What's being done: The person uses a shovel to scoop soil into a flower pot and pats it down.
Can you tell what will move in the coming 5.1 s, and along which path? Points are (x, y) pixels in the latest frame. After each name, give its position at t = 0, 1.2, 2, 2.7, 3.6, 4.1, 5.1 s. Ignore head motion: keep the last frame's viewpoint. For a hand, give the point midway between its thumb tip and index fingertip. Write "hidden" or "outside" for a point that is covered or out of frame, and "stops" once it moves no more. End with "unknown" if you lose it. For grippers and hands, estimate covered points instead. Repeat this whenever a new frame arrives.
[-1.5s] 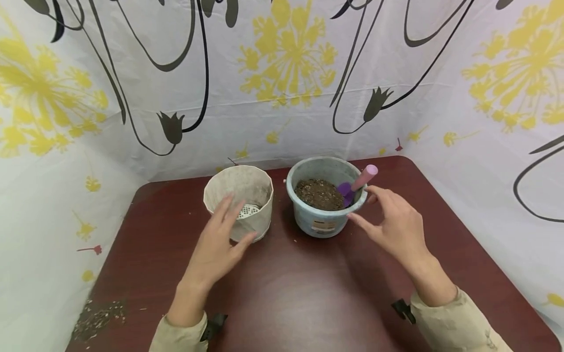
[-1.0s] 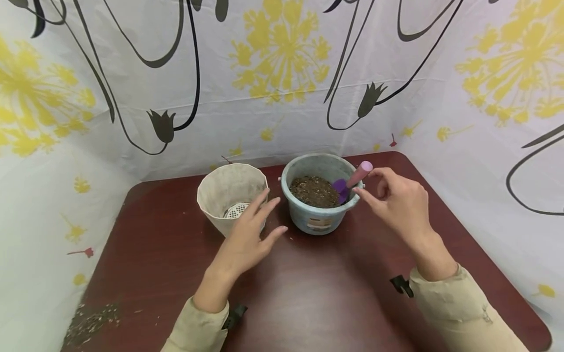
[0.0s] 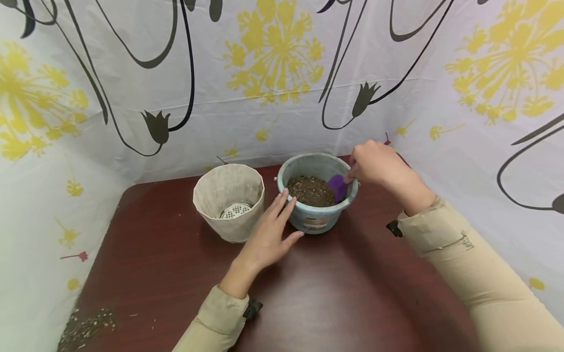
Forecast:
purple shovel with pink handle: (345, 182) (331, 181) (328, 189) (327, 188) (342, 185) (342, 178) (311, 172)
left hand: (304, 215) (305, 206) (305, 208) (306, 208) (307, 208) (305, 203) (271, 201)
right hand: (355, 178) (345, 184) (341, 190) (350, 192) (361, 188) (359, 180) (330, 174)

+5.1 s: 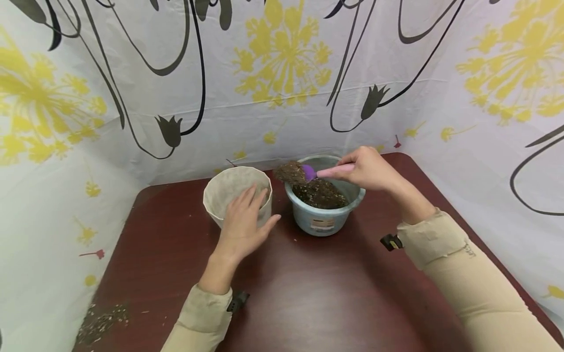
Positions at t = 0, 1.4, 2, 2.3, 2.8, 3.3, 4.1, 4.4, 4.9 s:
purple shovel with pink handle: (317, 174) (274, 181) (263, 184) (264, 182) (267, 184) (282, 178) (323, 165) (345, 171) (347, 177)
left hand: (277, 202) (234, 214) (234, 215) (234, 216) (234, 215) (249, 207) (291, 215) (309, 218) (313, 211)
right hand: (337, 176) (289, 182) (277, 185) (279, 183) (281, 185) (301, 178) (344, 167) (364, 171) (369, 180)

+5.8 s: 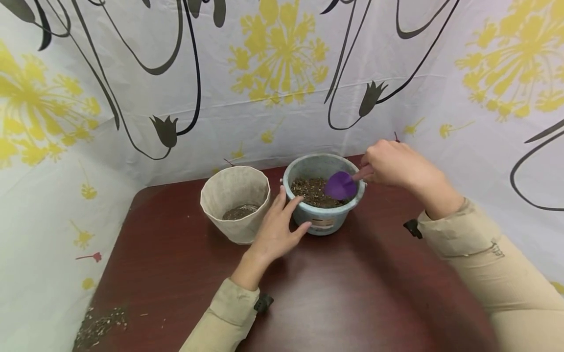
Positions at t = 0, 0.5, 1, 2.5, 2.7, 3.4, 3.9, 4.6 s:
purple shovel with pink handle: (353, 179) (343, 191) (343, 189) (343, 183) (345, 183) (345, 179) (341, 176) (329, 174)
right hand: (364, 181) (359, 189) (355, 186) (361, 188) (361, 186) (360, 180) (356, 176) (343, 173)

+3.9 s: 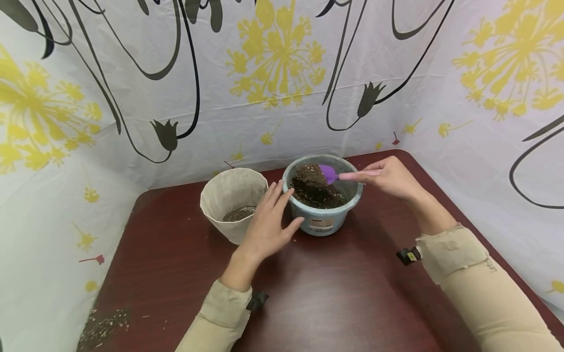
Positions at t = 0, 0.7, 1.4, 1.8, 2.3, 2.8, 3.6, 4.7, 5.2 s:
purple shovel with pink handle: (338, 177) (327, 175) (305, 175) (291, 177) (280, 180) (272, 181) (261, 183) (264, 183) (277, 175)
left hand: (303, 204) (282, 204) (269, 208) (257, 212) (243, 214) (235, 222) (235, 222) (238, 214) (255, 208)
right hand: (353, 177) (341, 174) (320, 174) (307, 178) (307, 181) (289, 184) (278, 186) (283, 185) (291, 175)

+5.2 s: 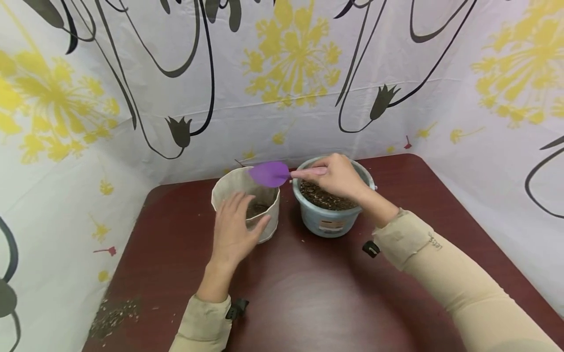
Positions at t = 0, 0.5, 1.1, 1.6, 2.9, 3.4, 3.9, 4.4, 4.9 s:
purple shovel with pink handle: (290, 175) (311, 170) (333, 172) (353, 174) (350, 185) (342, 190) (342, 190) (345, 188) (350, 185)
left hand: (267, 207) (289, 207) (310, 210) (317, 210) (320, 212) stops
right hand: (304, 176) (327, 174) (349, 176) (366, 177) (360, 187) (355, 189) (354, 188) (360, 184) (365, 184)

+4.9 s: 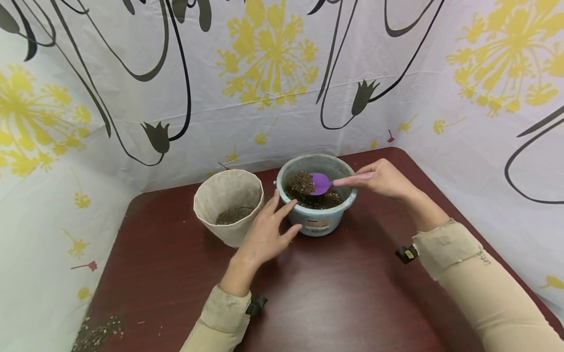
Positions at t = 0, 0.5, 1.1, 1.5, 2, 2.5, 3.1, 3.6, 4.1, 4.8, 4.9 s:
purple shovel with pink handle: (332, 183) (330, 177) (319, 173) (306, 174) (287, 178) (275, 182) (263, 183) (259, 184) (259, 183) (281, 178) (286, 177)
left hand: (304, 213) (301, 210) (286, 202) (271, 201) (252, 206) (233, 220) (228, 224) (228, 224) (233, 216) (260, 213) (264, 213)
right hand: (347, 181) (346, 174) (334, 168) (322, 168) (302, 172) (289, 178) (277, 182) (278, 185) (281, 185) (299, 181) (305, 180)

